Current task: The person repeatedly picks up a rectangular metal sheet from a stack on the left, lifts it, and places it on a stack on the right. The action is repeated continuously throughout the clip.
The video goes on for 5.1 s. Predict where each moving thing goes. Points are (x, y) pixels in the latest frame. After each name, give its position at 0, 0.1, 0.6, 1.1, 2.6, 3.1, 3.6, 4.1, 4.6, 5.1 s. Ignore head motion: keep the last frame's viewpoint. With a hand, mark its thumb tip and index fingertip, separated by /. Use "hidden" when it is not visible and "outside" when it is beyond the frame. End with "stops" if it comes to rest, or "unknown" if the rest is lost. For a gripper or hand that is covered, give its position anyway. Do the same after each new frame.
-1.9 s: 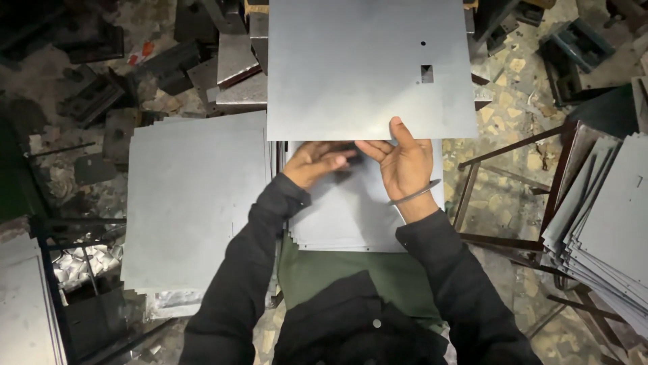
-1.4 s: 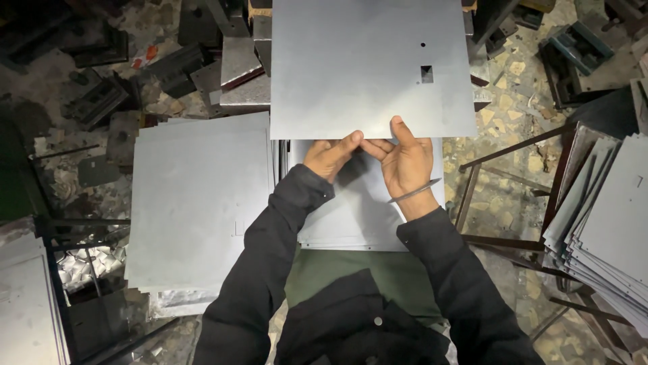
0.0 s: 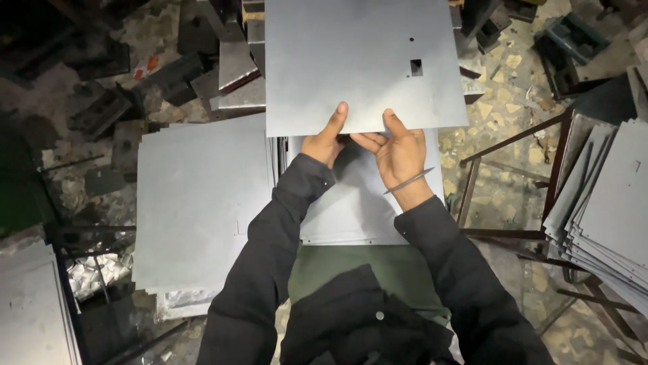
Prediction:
grey metal sheet with cutout: (361, 46) (361, 47) (361, 42) (363, 45) (354, 60) (355, 55) (349, 57) (347, 176) stops
grey metal sheet with cutout: (205, 201) (205, 201) (205, 201) (205, 201) (205, 201) (205, 201) (200, 210) (248, 166) (329, 92) (351, 50)
left hand: (346, 101)/(334, 109) (346, 101)/(333, 108) (348, 99)/(332, 107) (349, 98)/(332, 103) (272, 100)/(266, 93) (276, 89)/(269, 88) (155, 248)/(120, 261) unknown
right hand: (388, 115)/(388, 124) (389, 117)/(389, 125) (389, 114)/(391, 119) (392, 118)/(390, 116) (378, 130)/(378, 119) (380, 115)/(377, 114) (374, 118)/(370, 122) (384, 209)/(368, 222) (370, 176)/(363, 164) (389, 107)/(379, 107)

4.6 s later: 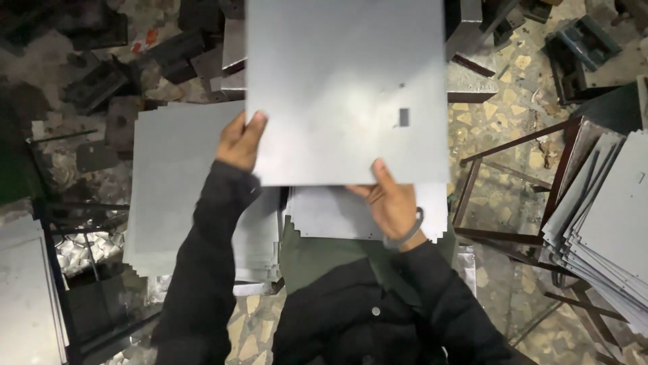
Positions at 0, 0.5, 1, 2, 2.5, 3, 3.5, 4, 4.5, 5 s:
grey metal sheet with cutout: (347, 76) (377, 33) (379, 34) (341, 198) (376, 60) (382, 30) (377, 32) (368, 80) (370, 151) (370, 151)
left hand: (261, 117)/(267, 122) (286, 47)/(273, 52) (269, 68)/(276, 85) (276, 114)/(276, 89) (281, 110)/(288, 99) (283, 57)/(281, 52) (291, 54)/(272, 53) (280, 101)/(278, 96) (300, 152)/(292, 131) (210, 166)/(185, 147)
right hand: (379, 167)/(372, 155) (407, 98)/(397, 97) (410, 95)/(401, 103) (484, 156)/(453, 163) (427, 131)/(422, 116) (424, 89)/(411, 85) (422, 89)/(413, 85) (395, 159)/(388, 178) (530, 211)/(491, 192) (559, 208)/(531, 211)

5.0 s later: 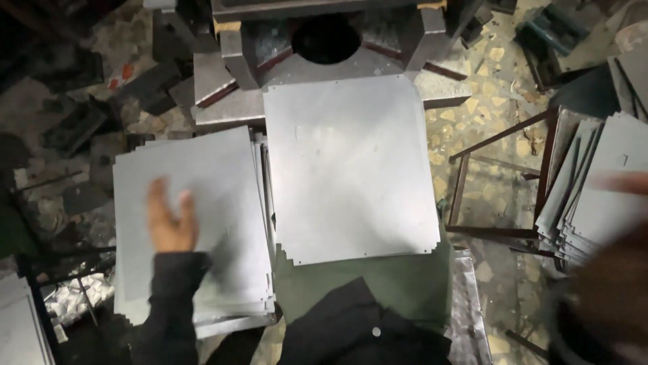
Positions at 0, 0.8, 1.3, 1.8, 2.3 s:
left hand: (190, 200)/(163, 185) (103, 295)/(78, 310) (120, 249)/(98, 255) (154, 274)/(116, 290) (156, 274)/(119, 290)
right hand: (535, 212)/(507, 218) (386, 253)/(381, 228) (372, 258)/(388, 210) stops

